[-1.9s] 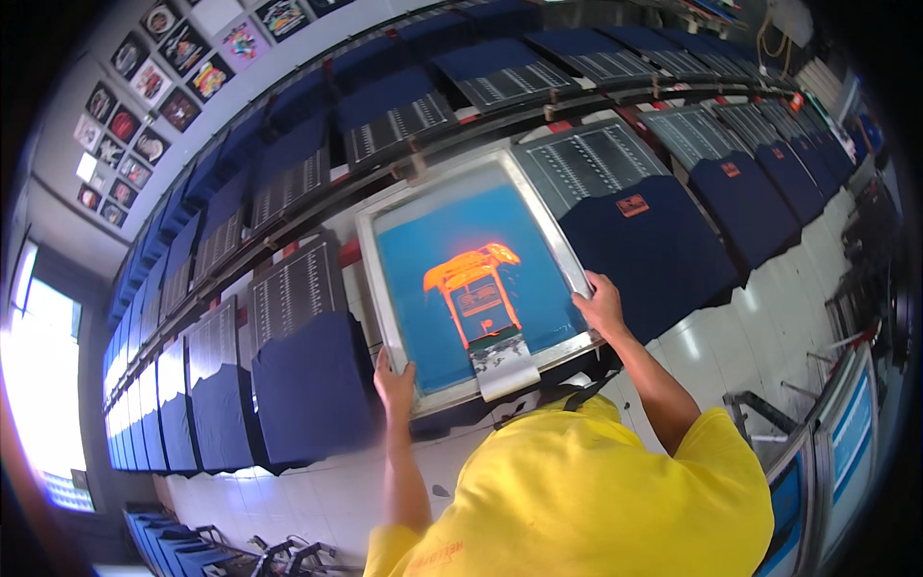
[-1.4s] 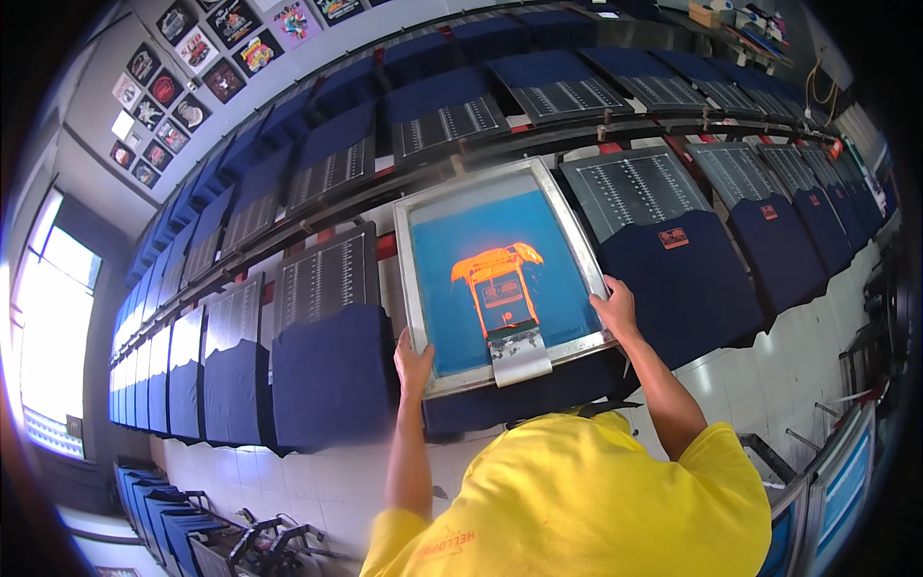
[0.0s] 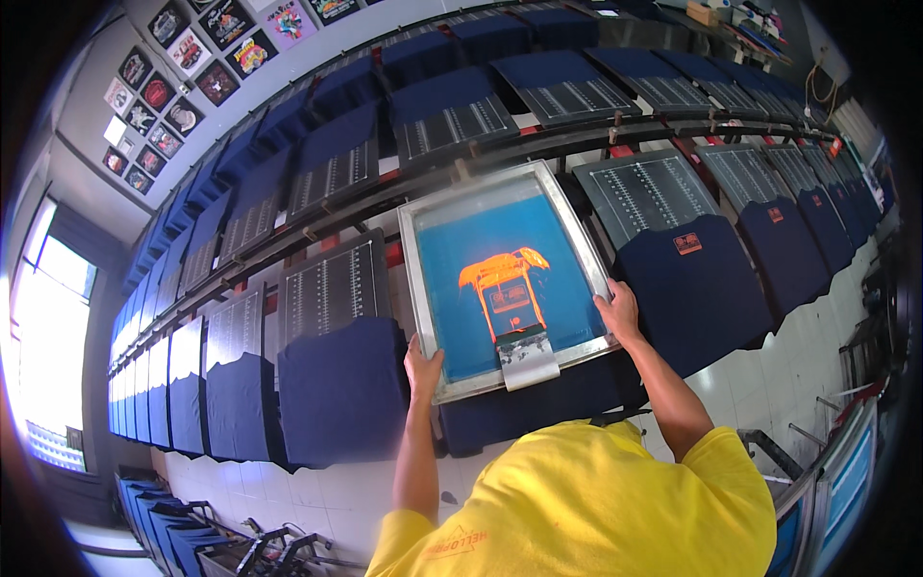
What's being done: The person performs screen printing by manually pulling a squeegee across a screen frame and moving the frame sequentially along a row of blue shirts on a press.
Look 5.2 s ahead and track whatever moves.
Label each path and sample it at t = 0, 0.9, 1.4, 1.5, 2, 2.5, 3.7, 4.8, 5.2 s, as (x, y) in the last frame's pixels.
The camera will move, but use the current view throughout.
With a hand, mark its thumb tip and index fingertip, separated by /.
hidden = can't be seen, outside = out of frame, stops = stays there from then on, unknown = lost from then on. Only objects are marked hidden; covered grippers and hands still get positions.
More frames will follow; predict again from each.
small metal squeegee: (526, 359) (525, 364) (520, 339) (522, 320) (502, 264) (529, 347) (515, 370) (531, 363) (526, 346)
left hand: (440, 351)/(413, 334) (478, 406)/(490, 404) (515, 383)/(534, 390) (519, 382)/(535, 393) (522, 382)/(535, 395) (523, 383)/(535, 394) (433, 365)/(411, 351) (471, 379)/(454, 354) (505, 365)/(504, 341)
right hand: (595, 296)/(606, 282) (552, 391)/(536, 356) (542, 347)/(531, 330) (540, 326)/(530, 307) (522, 269)/(510, 256) (549, 363)/(534, 339) (584, 304)/(599, 302) (555, 395)/(540, 355) (544, 355)/(533, 338)

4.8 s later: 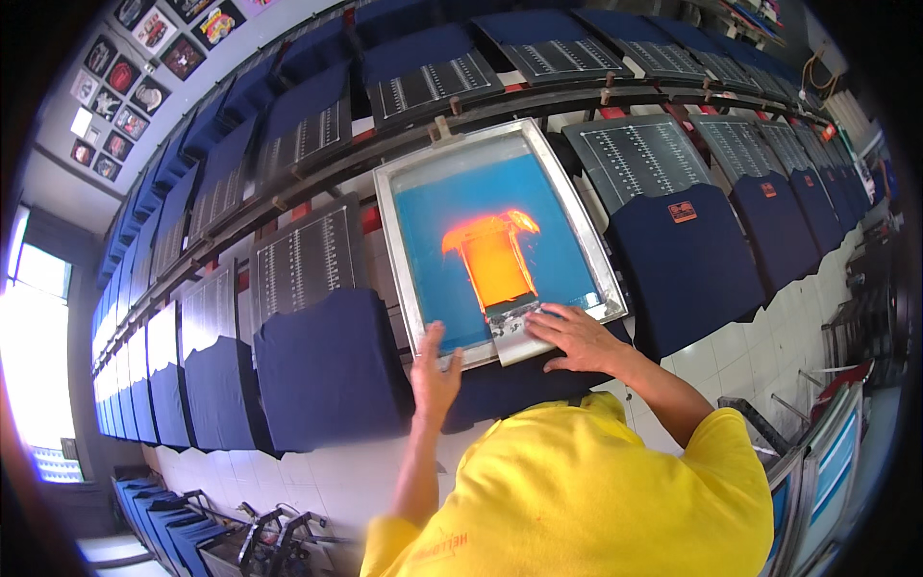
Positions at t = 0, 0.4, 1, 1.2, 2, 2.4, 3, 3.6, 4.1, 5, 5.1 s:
small metal squeegee: (519, 332) (513, 315) (512, 311) (516, 331) (512, 320) (499, 279) (492, 253) (521, 329) (301, 395) stops
left hand: (459, 352)/(439, 326) (495, 337)/(493, 311) (494, 333)/(495, 309) (499, 351)/(500, 326) (498, 338)/(495, 316) (486, 293)/(485, 275) (472, 265)/(478, 247) (512, 363)/(510, 341) (427, 330)/(398, 311) stops
right hand: (547, 367)/(531, 325) (535, 325)/(523, 307) (535, 320)/(518, 303) (539, 334)/(524, 316) (534, 321)/(523, 308) (522, 274)/(512, 266) (520, 256)/(510, 243) (534, 360)/(529, 328) (594, 269)/(606, 254) (590, 262)/(603, 247) (590, 262)/(603, 247)

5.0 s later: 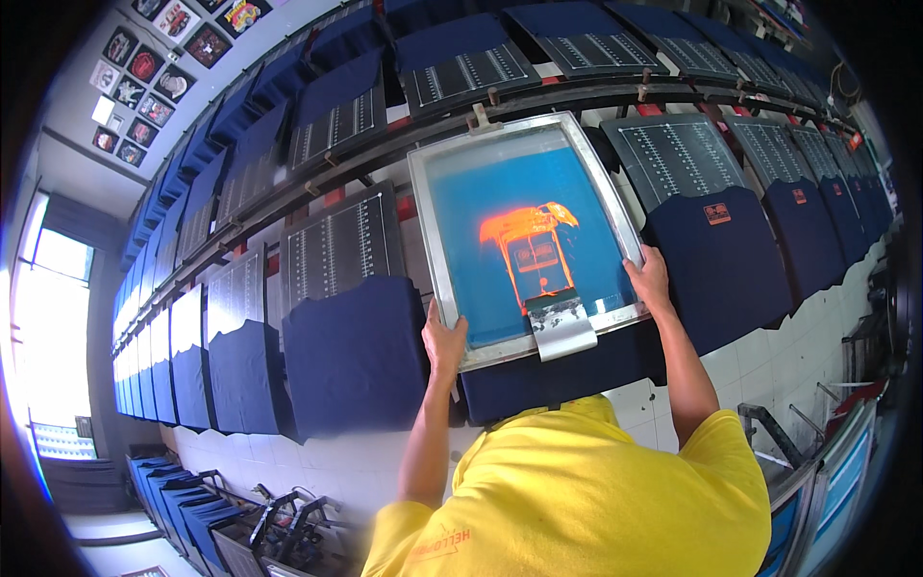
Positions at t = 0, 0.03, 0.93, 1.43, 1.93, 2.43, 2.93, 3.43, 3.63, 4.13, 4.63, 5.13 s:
metal screen printing frame with blue mesh: (525, 238) (525, 238) (396, 290) (359, 300) (359, 285) (359, 284) (358, 288) (357, 287) (353, 287) (346, 292) stops
left hand: (461, 317)/(431, 296) (461, 317)/(431, 296) (334, 370)/(313, 347) (309, 367)/(290, 349) (307, 352)/(291, 336) (307, 350)/(292, 333) (308, 351)/(296, 334) (306, 349)/(294, 334) (303, 350)/(290, 336) (298, 363)/(284, 350) (297, 386)/(288, 372) (299, 387)/(291, 373)
right hand: (626, 260)/(639, 246) (626, 260)/(639, 245) (501, 324)/(522, 302) (445, 325)/(465, 303) (438, 308)/(457, 288) (437, 307)/(455, 288) (429, 308)/(445, 298) (426, 307)/(443, 297) (421, 307)/(439, 297) (413, 322)/(423, 301) (495, 315)/(514, 297) (516, 312)/(521, 295)

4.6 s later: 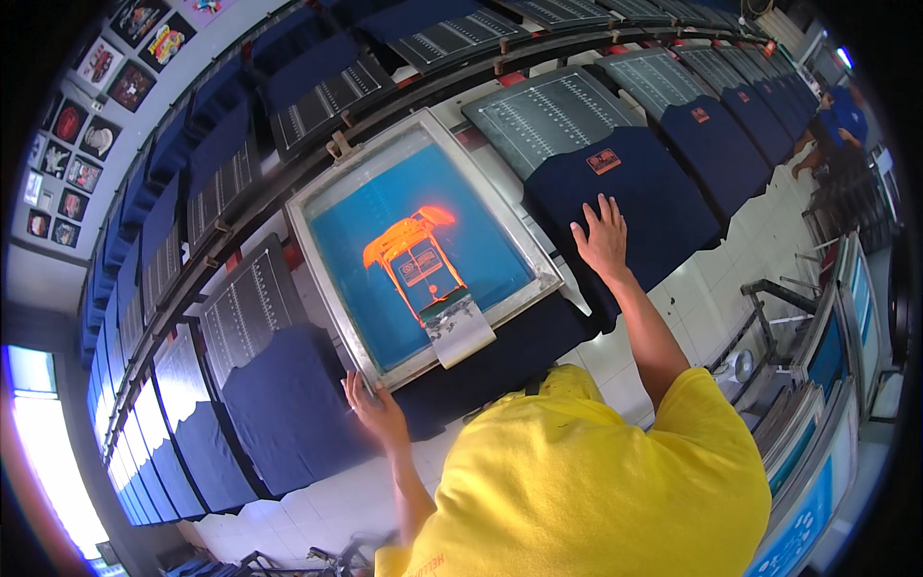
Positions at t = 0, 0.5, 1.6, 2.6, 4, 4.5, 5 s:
small metal squeegee: (457, 329) (457, 329) (438, 303) (450, 298) (469, 330) (468, 327) (455, 313)
left hand: (375, 387)/(357, 374) (380, 386)/(365, 372) (451, 352)/(471, 360) (453, 354)/(470, 363) (376, 352)/(349, 345) (400, 362)/(379, 345) (438, 341)/(433, 317)
right hand: (575, 228)/(586, 207) (592, 220)/(591, 203) (465, 300)/(450, 285) (472, 303)/(450, 287) (522, 242)/(535, 233) (498, 333)/(479, 298) (480, 318)/(459, 306)

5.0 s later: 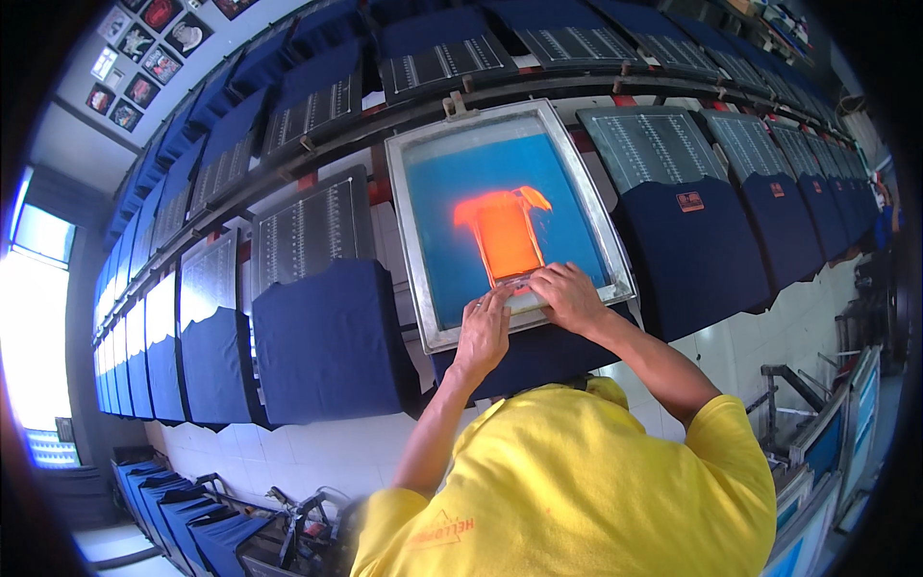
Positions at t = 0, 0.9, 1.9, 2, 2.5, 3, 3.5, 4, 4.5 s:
small metal squeegee: (522, 296) (513, 266) (495, 209) (494, 209) (523, 298) (526, 312) (287, 369) stops
left hand: (506, 314)/(509, 291) (498, 279)/(502, 259) (476, 208)/(480, 200) (475, 211)/(480, 201) (505, 317)/(511, 296) (507, 331)/(501, 305) (439, 306)/(407, 287) stops
right hand: (548, 306)/(535, 288) (539, 270)/(529, 258) (522, 212)/(516, 203) (523, 213)/(516, 202) (544, 300)/(535, 284) (550, 319)/(553, 289) (603, 252)/(616, 244) (603, 244)/(617, 236) (614, 248)/(619, 242)

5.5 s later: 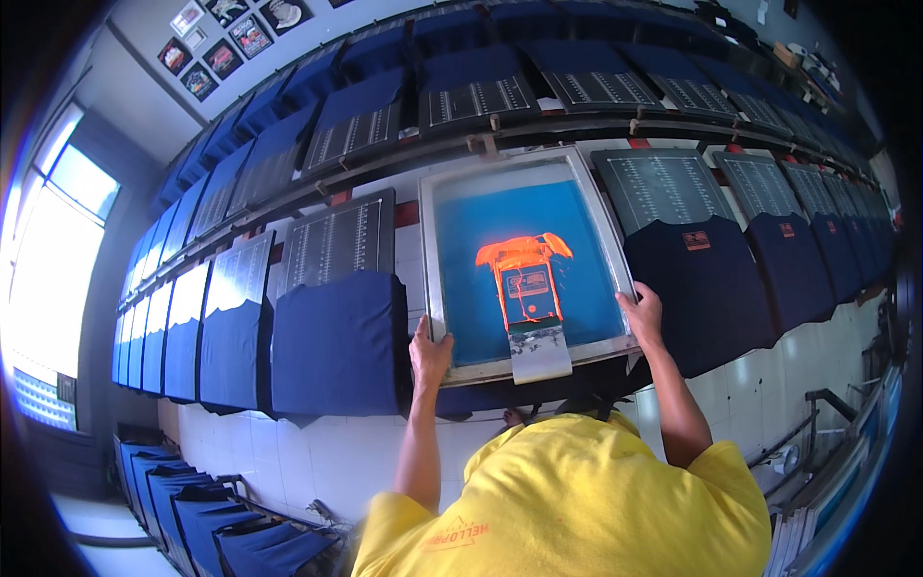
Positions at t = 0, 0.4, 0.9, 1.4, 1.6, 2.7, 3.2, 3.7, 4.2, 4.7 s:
metal screen printing frame with blue mesh: (524, 264) (514, 251) (514, 248) (514, 253) (514, 254) (507, 253) (518, 255) (511, 254) stops
small metal squeegee: (539, 353) (539, 353) (539, 353) (539, 353) (539, 353) (539, 353) (528, 330) (517, 314) (506, 243) (504, 255)
left hand: (448, 336)/(423, 316) (440, 318)/(416, 299) (440, 316)/(416, 298) (440, 319)/(419, 300) (442, 317)/(421, 297) (427, 310)/(405, 299) (466, 359)/(470, 357) (509, 352)/(529, 359) (513, 353)/(525, 369) (514, 354)/(525, 369)
right hand: (617, 295)/(627, 286) (608, 280)/(617, 273) (601, 280)/(615, 272) (600, 281)/(613, 276) (599, 280)/(610, 276) (599, 274)/(611, 260) (531, 361)/(521, 333) (541, 327)/(533, 308) (531, 252)/(526, 235) (529, 267)/(521, 248)

